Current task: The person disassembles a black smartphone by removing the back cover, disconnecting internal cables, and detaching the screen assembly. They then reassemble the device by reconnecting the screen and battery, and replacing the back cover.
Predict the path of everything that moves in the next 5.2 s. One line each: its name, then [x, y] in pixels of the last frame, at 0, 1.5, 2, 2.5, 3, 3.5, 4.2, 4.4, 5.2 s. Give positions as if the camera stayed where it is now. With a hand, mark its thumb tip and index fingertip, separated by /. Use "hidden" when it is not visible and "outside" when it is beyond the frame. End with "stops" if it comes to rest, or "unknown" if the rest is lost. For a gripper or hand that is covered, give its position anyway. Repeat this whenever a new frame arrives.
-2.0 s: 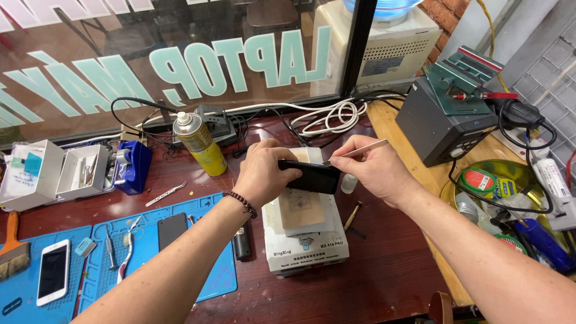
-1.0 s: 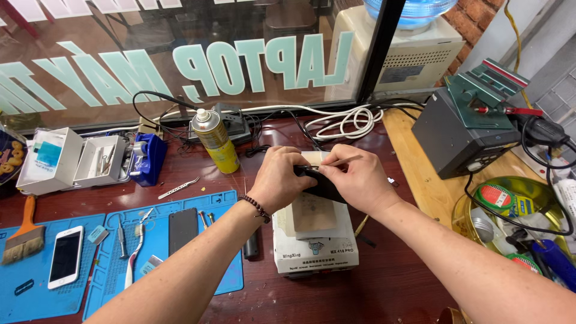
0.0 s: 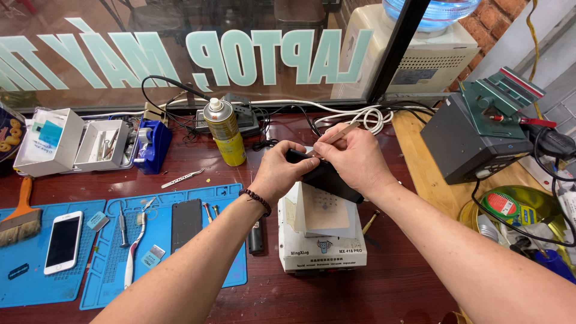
black smartphone body: [326, 178] [327, 175] [323, 157] [321, 162] [317, 161] [311, 171] [319, 183] stops
black phone inner frame cover: hidden hidden hidden hidden [329, 158] [336, 161] [380, 161] [378, 162] [258, 176]
flat metal pry tool: [335, 138] [340, 135] [383, 107] [372, 138] [403, 114] [378, 141] [426, 148] [423, 148] [272, 154]
left hand: [316, 161]/[306, 153] [325, 162]/[312, 151] [336, 145]/[295, 112] [343, 140]/[295, 107] [323, 142]/[297, 113] [299, 136]/[315, 141] [320, 175]/[310, 165] [321, 177]/[307, 167] [229, 160]/[237, 160]
right hand: [319, 145]/[320, 146] [319, 139]/[322, 142] [345, 106]/[345, 110] [333, 124]/[339, 123] [365, 130]/[351, 119] [349, 144]/[348, 154] [399, 150]/[394, 158] [396, 153]/[390, 160] [265, 159]/[265, 171]

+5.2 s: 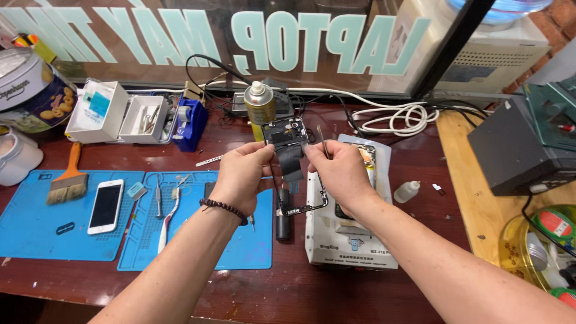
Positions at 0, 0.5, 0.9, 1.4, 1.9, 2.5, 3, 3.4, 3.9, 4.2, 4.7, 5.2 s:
black smartphone body: [363, 176] [363, 176] [363, 176] [363, 176] [363, 176] [363, 176] [363, 176] [356, 181] [387, 164] [396, 154] [362, 155] [362, 157]
black phone inner frame cover: [294, 165] [250, 170] [236, 171] [160, 167] stops
flat metal pry tool: [323, 144] [242, 140] [230, 133] [221, 125] [242, 129] [264, 205] [271, 206] [280, 206] stops
left hand: [271, 146]/[278, 147] [220, 153]/[228, 153] [208, 155]/[213, 155] [140, 163]/[147, 165] [178, 148]/[186, 156] [262, 196]/[258, 196] [313, 165]/[310, 168] [353, 187]/[339, 186] [387, 177]/[381, 174] [403, 175]/[391, 168] [351, 150]/[364, 147] [355, 152]/[364, 153]
right hand: [307, 148]/[306, 160] [251, 151]/[254, 162] [248, 145]/[248, 152] [246, 149]/[247, 155] [273, 149]/[265, 149] [366, 137]/[364, 131] [386, 163]/[385, 149] [371, 181]/[380, 162] [404, 148]/[381, 152] [411, 139]/[387, 140] [373, 155]/[367, 134] [366, 158]/[364, 136]

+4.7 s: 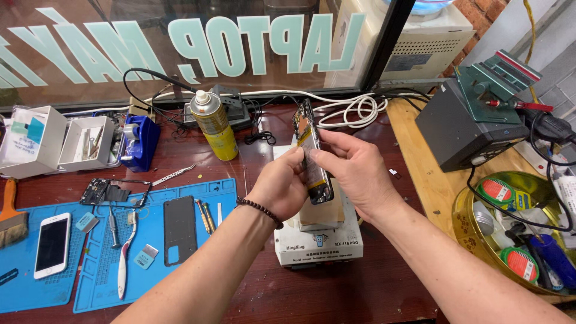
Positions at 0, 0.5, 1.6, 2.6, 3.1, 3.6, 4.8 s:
black smartphone body: [312, 153] [312, 154] [316, 163] [319, 169] [320, 169] [315, 170] [320, 173]
left hand: [301, 149]/[313, 144] [305, 151]/[313, 151] [301, 154]/[305, 151] [311, 157]/[312, 155] [313, 157]/[313, 153] [310, 161]/[310, 156] [322, 162]/[315, 158]
right hand: [315, 153]/[309, 132] [308, 156]/[306, 135] [334, 147]/[328, 149] [333, 142]/[332, 147] [339, 145]/[338, 120] [335, 153]/[328, 123] [324, 152]/[321, 119]

